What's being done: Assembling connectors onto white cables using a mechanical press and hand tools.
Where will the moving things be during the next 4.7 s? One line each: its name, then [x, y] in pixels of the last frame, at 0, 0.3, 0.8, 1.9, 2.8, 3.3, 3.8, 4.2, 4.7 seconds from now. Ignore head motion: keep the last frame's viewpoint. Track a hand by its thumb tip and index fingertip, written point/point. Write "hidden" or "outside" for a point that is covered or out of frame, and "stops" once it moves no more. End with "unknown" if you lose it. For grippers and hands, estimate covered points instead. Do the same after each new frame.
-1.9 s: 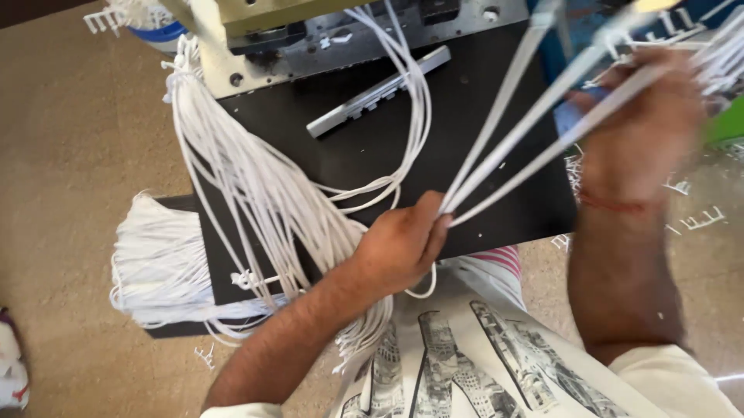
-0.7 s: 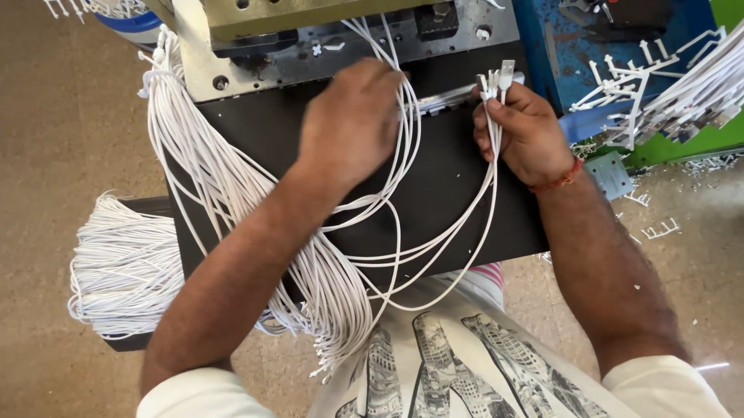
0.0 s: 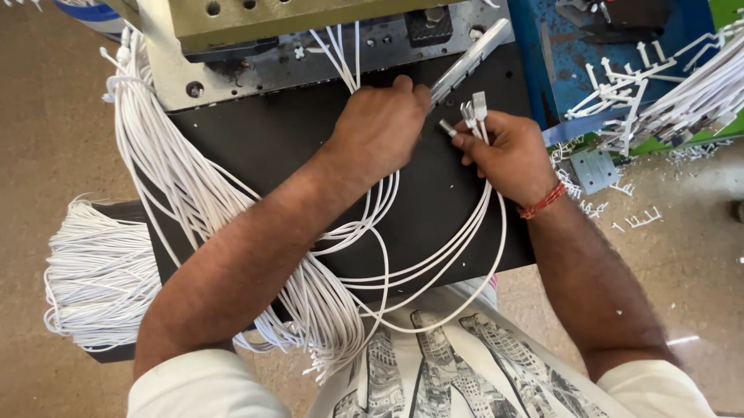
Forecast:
slotted metal jig bar: [456, 74] [455, 80] [447, 78] [457, 88] [456, 94] [453, 95] [455, 99] stops
white USB cable: [494, 269] [502, 268] [496, 267] [493, 269] [492, 271] [489, 273] [488, 277] [488, 287] [486, 289]
white USB cable: [448, 265] [446, 264] [444, 258] [457, 261] [470, 262] [466, 264] [466, 267] [462, 277] [460, 275]
white USB cable: [442, 255] [444, 252] [439, 248] [451, 251] [454, 244] [451, 247] [450, 248] [450, 253] [451, 245]
left hand: [411, 130]/[408, 109] [410, 135]/[407, 119] [411, 135]/[405, 122] [408, 147]/[401, 123] [400, 153]/[406, 127] [401, 153]/[414, 118] [397, 156]/[421, 111] [402, 161]/[425, 111] [406, 160]/[425, 118]
right hand: [458, 139]/[456, 133] [456, 133]/[453, 137] [444, 126]/[445, 131] [463, 133]/[469, 123] [472, 120]/[479, 113] [461, 124]/[470, 119] [461, 124]/[472, 122] [457, 123]/[480, 132] [501, 119]/[514, 79]

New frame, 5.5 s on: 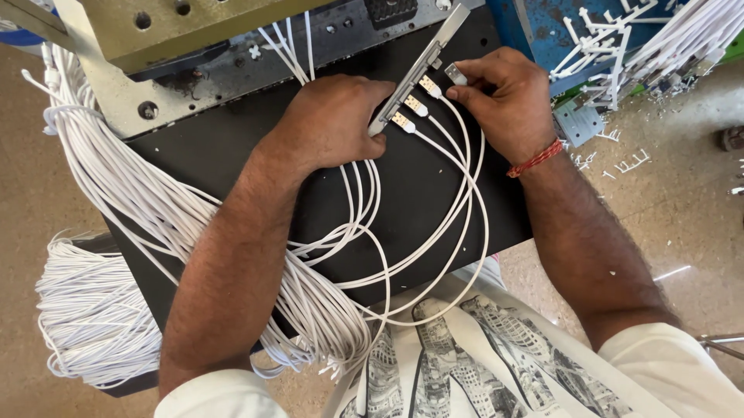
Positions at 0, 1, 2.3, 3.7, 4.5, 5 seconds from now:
slotted metal jig bar: [418, 70] [412, 88] [423, 74] [406, 59] stops
white USB cable: [482, 258] [489, 251] [496, 231] [486, 252] stops
white USB cable: [456, 250] [461, 249] [473, 237] [445, 247] stops
white USB cable: [444, 223] [439, 222] [439, 210] [419, 210] [451, 208] [447, 215]
white USB cable: [465, 200] [469, 195] [466, 199] [454, 216] [478, 202] [478, 202]
left hand: [372, 144]/[388, 94] [371, 138]/[382, 97] [367, 137]/[379, 76] [453, 125]/[453, 118] [464, 113]/[470, 95] [444, 117]/[465, 105]
right hand: [450, 91]/[457, 68] [460, 70]/[457, 76] [435, 101]/[442, 93] [438, 125]/[452, 111] [502, 111]/[509, 73] unknown

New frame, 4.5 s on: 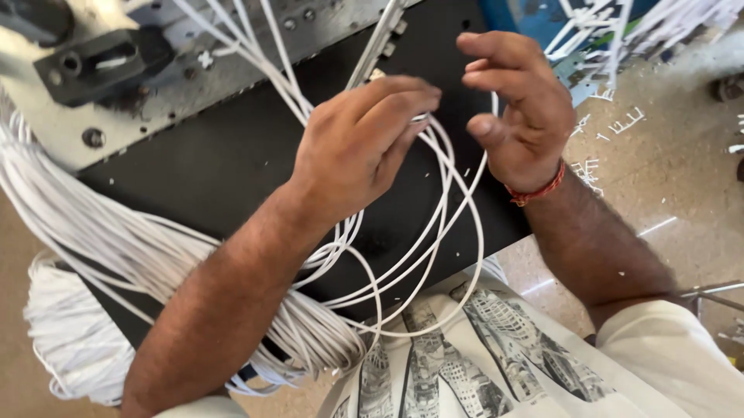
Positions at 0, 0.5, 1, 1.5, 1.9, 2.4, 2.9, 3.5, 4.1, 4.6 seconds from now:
white USB cable: [421, 238] [419, 242] [428, 234] [430, 239] [420, 240] [417, 247] [429, 244] [450, 227] [456, 224] [462, 221]
thin black hand tool: hidden hidden [539, 155] [518, 127] [513, 116] [508, 106] [552, 141] [497, 159] [495, 169] [477, 166]
left hand: [425, 126]/[427, 107] [404, 130]/[425, 116] [428, 123]/[445, 103] [441, 145]/[450, 119] [432, 132]/[433, 110] [433, 145]/[428, 133] [411, 135]/[433, 122] [429, 134]/[448, 121] [422, 134]/[444, 121] [425, 136]/[441, 121]

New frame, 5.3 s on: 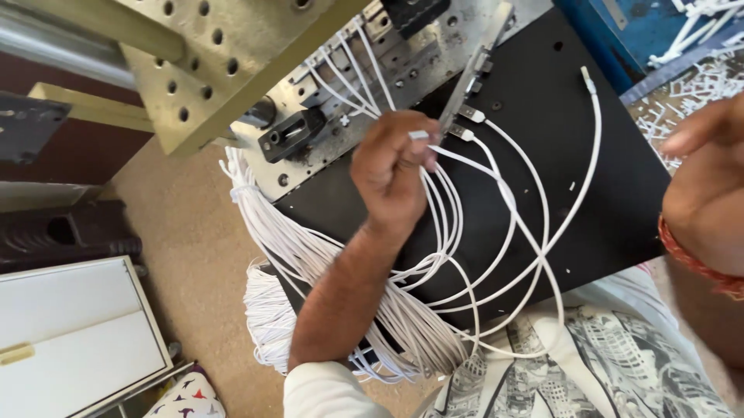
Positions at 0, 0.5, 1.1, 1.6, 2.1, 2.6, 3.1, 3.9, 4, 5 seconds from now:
white USB cable: [507, 244] [499, 245] [504, 243] [507, 248] [520, 260] [508, 250] [513, 245] [512, 257] [503, 258] [507, 241]
thin black hand tool: [540, 198] [547, 202] [493, 196] [483, 188] [509, 201] [549, 207] [515, 207] [499, 206] [485, 202] [504, 217]
left hand: [411, 135]/[426, 125] [434, 162]/[451, 148] [456, 165]/[462, 152] [450, 160]/[455, 149] [477, 201]/[481, 183] [444, 191]/[458, 170] [454, 191]/[468, 173] [484, 190]/[486, 182] [476, 193]/[480, 181] [456, 185]/[470, 172]
right hand: [585, 192]/[587, 172] [587, 220]/[572, 191] [549, 231]/[525, 191] [524, 205]/[512, 186] [582, 189]/[529, 176] [556, 217]/[550, 195] [545, 232]/[533, 195] [575, 240]/[550, 223] [551, 243]/[534, 220] [538, 237]/[527, 205]

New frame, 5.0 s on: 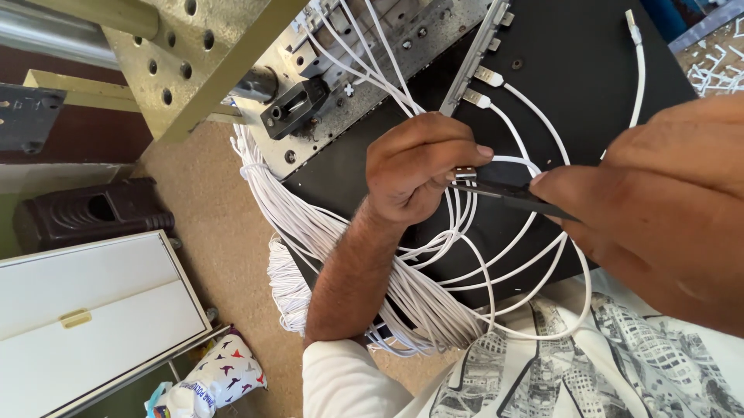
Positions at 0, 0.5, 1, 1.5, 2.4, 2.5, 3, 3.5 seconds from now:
white USB cable: [524, 229] [529, 236] [528, 236] [528, 233] [529, 237] [530, 238] [533, 242] [531, 231]
thin black hand tool: [523, 200] [504, 191] [536, 200] [549, 206] [505, 185] [504, 184] [515, 193] [582, 212]
left hand: [465, 166]/[483, 150] [474, 158]/[480, 148] [468, 158]/[478, 139] [470, 174]/[483, 150] [481, 165]/[482, 152] [481, 160]/[482, 147] [492, 174]/[494, 158] [474, 156]/[488, 135]
right hand: [563, 222]/[550, 187] [570, 221]/[543, 183] [606, 250]/[561, 192] [593, 232]/[567, 191] [574, 219]/[538, 180] [558, 219]/[536, 176] [590, 226]/[550, 193] [614, 232]/[599, 186]

